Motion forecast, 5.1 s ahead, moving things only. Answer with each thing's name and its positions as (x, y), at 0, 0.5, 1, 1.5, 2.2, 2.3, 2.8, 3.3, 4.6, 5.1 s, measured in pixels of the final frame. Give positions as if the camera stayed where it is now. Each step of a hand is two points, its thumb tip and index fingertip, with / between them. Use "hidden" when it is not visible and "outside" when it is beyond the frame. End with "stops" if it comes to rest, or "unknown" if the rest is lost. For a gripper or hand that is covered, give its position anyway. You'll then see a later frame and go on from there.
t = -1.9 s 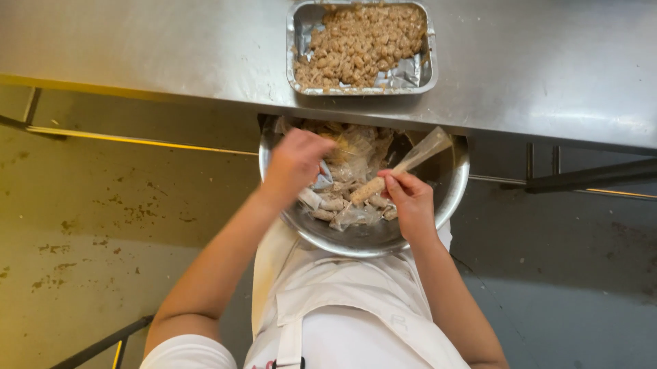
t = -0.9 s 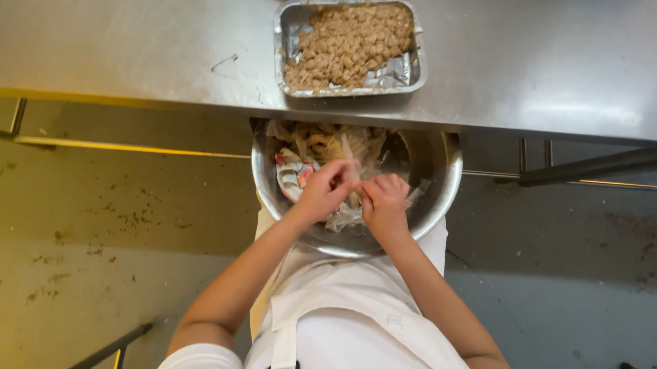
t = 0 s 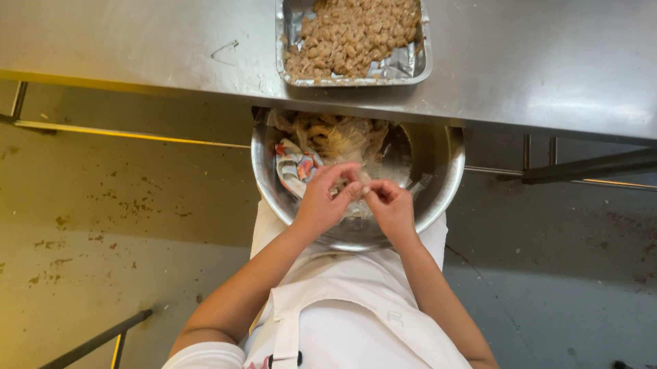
white cloth with orange print: (295, 167) (295, 167) (295, 167) (305, 170) (321, 185) stops
small sausage in clear casing: (360, 186) (354, 203) (353, 210) (358, 212) (354, 192) (338, 215) (364, 160) hidden hidden hidden
small sausage in clear casing: hidden hidden hidden hidden hidden hidden (389, 197) (396, 180) (427, 209) (352, 185)
left hand: (361, 184)/(361, 169) (351, 199)/(347, 196) (349, 207)/(349, 206) (339, 193)/(339, 184) (359, 201)/(355, 169) (338, 203)/(348, 201) (347, 119)/(368, 128) (371, 133)/(361, 134) (318, 83)/(319, 58) (351, 197)/(354, 197)
right hand: (364, 191)/(364, 186) (358, 200)/(363, 192) (354, 206)/(350, 202) (359, 198)/(351, 199) (364, 186)/(364, 177) (392, 193)/(405, 192) (393, 187)/(393, 186) (421, 165)/(420, 163) (432, 189)/(418, 198) (371, 178)/(367, 178)

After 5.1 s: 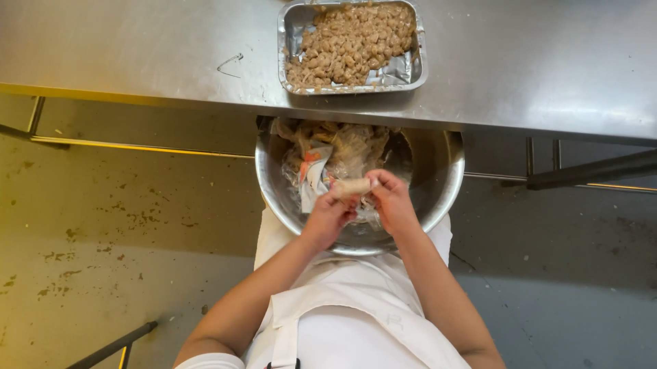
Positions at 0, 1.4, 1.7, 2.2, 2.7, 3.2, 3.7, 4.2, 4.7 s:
white cloth with orange print: (313, 176) (313, 176) (326, 197) (320, 193) (301, 180) stops
small sausage in clear casing: (352, 187) (354, 217) (356, 214) (323, 202) outside hidden hidden hidden hidden
small sausage in clear casing: hidden hidden hidden hidden (359, 201) (375, 206) (360, 194) (373, 202) (360, 192)
left hand: (352, 198)/(354, 198) (352, 198)/(354, 195) (324, 180)/(326, 175) (310, 176)/(308, 169) (321, 60)/(313, 6) (359, 183)/(365, 170) (363, 174)/(364, 194) (242, 105)/(226, 77) (364, 177)/(362, 176)
right hand: (371, 180)/(367, 179) (355, 205)/(351, 205) (356, 198)/(350, 198) (332, 195)/(330, 198) (365, 214)/(366, 198) (375, 192)/(377, 186) (358, 196)/(351, 202) (371, 199)/(366, 205) (376, 172)/(373, 167)

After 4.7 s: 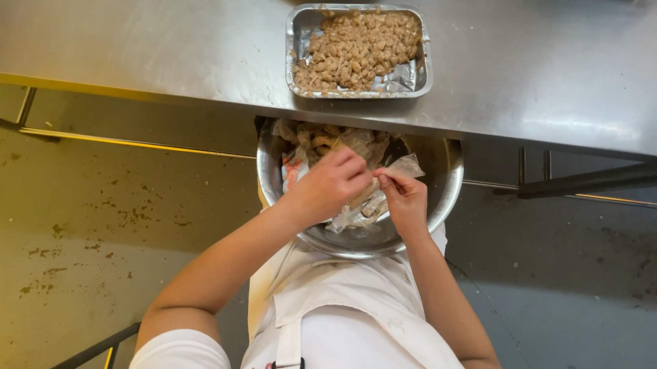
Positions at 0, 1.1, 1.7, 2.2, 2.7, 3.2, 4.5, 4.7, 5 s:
small sausage in clear casing: (361, 196) (388, 197) (352, 207) (351, 215) (350, 221) (358, 217) (332, 189) outside hidden
left hand: (367, 181)/(365, 180) (332, 138)/(329, 124) (353, 187)/(357, 197) (351, 210)/(352, 207) (346, 220)/(351, 215) (354, 213)/(356, 211) (337, 195)/(342, 185) (324, 20)/outside (377, 195)/(383, 198)
right hand: (378, 176)/(376, 171) (370, 183)/(367, 187) (364, 199)/(361, 193) (358, 210)/(357, 203) (351, 219)/(356, 212) (360, 215)/(356, 208) (339, 236)/(344, 213) (339, 234)/(335, 237) (410, 176)/(400, 167)

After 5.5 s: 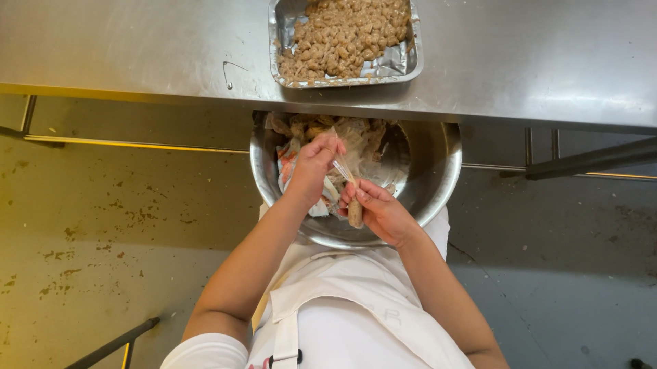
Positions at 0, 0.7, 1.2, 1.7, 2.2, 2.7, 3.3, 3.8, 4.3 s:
metal safety pin: (230, 73) (230, 70) (223, 62) (216, 54) (209, 44) stops
small sausage in clear casing: (355, 210) (369, 202) (358, 190) (356, 189) (344, 203) (354, 180) (361, 196) (351, 196) (346, 207)
left hand: (334, 141)/(344, 155) (243, 85)/(234, 58) (313, 147)/(326, 142) (303, 109)/(310, 104) (354, 178)/(357, 187) (361, 189)/(364, 195) (363, 193)/(361, 185) (280, 92)/(287, 72) (342, 202)/(343, 201)
right hand: (356, 189)/(349, 196) (366, 199)/(359, 211) (372, 171)/(365, 171) (374, 175)/(366, 179) (354, 192)/(347, 200) (377, 173)/(374, 174) (364, 186)/(361, 184) (370, 189)/(366, 188) (348, 203)/(348, 198)

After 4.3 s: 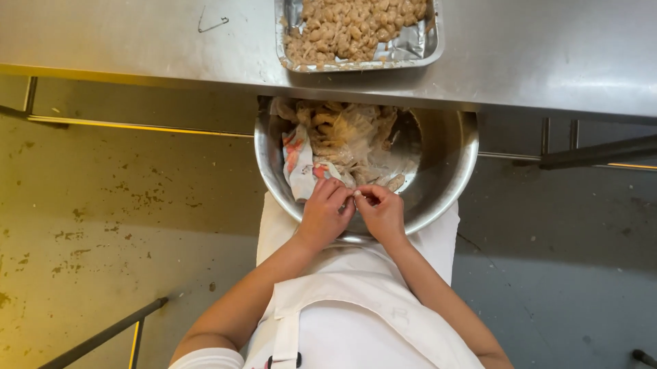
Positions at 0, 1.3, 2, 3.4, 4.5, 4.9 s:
white cloth with orange print: (303, 166) (356, 202) (307, 169) stops
small sausage in clear casing: (354, 200) (356, 217) (351, 178) hidden hidden hidden
small sausage in clear casing: hidden hidden hidden (369, 213) (431, 189) (401, 193)
left hand: (351, 195)/(351, 194) (354, 198)/(355, 178) (365, 199)/(362, 163) (348, 137)/(356, 150) (271, 83)/(289, 35) (253, 78)/(311, 39)
right hand: (356, 195)/(357, 190) (361, 190)/(357, 187) (373, 165)/(368, 161) (372, 193)/(363, 199) (437, 169)/(423, 181) (392, 186)/(385, 193)

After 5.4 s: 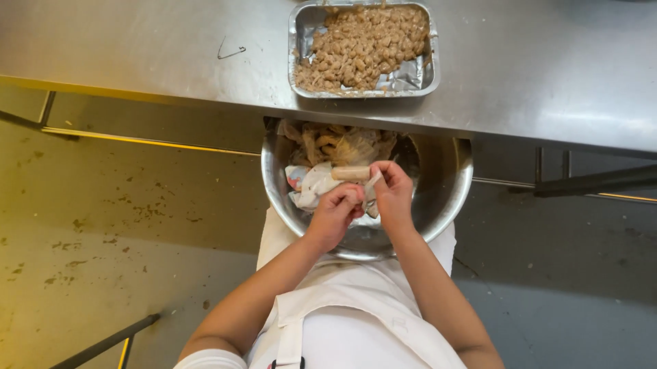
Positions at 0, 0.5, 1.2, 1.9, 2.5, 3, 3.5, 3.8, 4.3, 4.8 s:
white cloth with orange print: (310, 184) (310, 184) (310, 184) (351, 212) (319, 190) stops
small sausage in clear casing: (350, 173) (366, 200) (354, 211) (369, 209) (378, 196) hidden hidden hidden hidden hidden
left hand: (360, 191)/(364, 197) (364, 201)/(363, 190) (349, 209)/(349, 205) (369, 208)/(365, 196) (385, 213)/(384, 175) (331, 86)/(334, 80) (308, 100)/(310, 106) (291, 138)/(290, 137) (369, 209)/(366, 206) (357, 209)/(359, 203)
right hand: (374, 169)/(370, 170) (371, 196)/(370, 192) (355, 212)/(357, 206) (376, 204)/(372, 205) (400, 187)/(393, 181) (398, 212)/(390, 207) (395, 214)/(386, 209) (442, 138)/(448, 118) (414, 163)/(408, 163) (383, 194)/(383, 193)

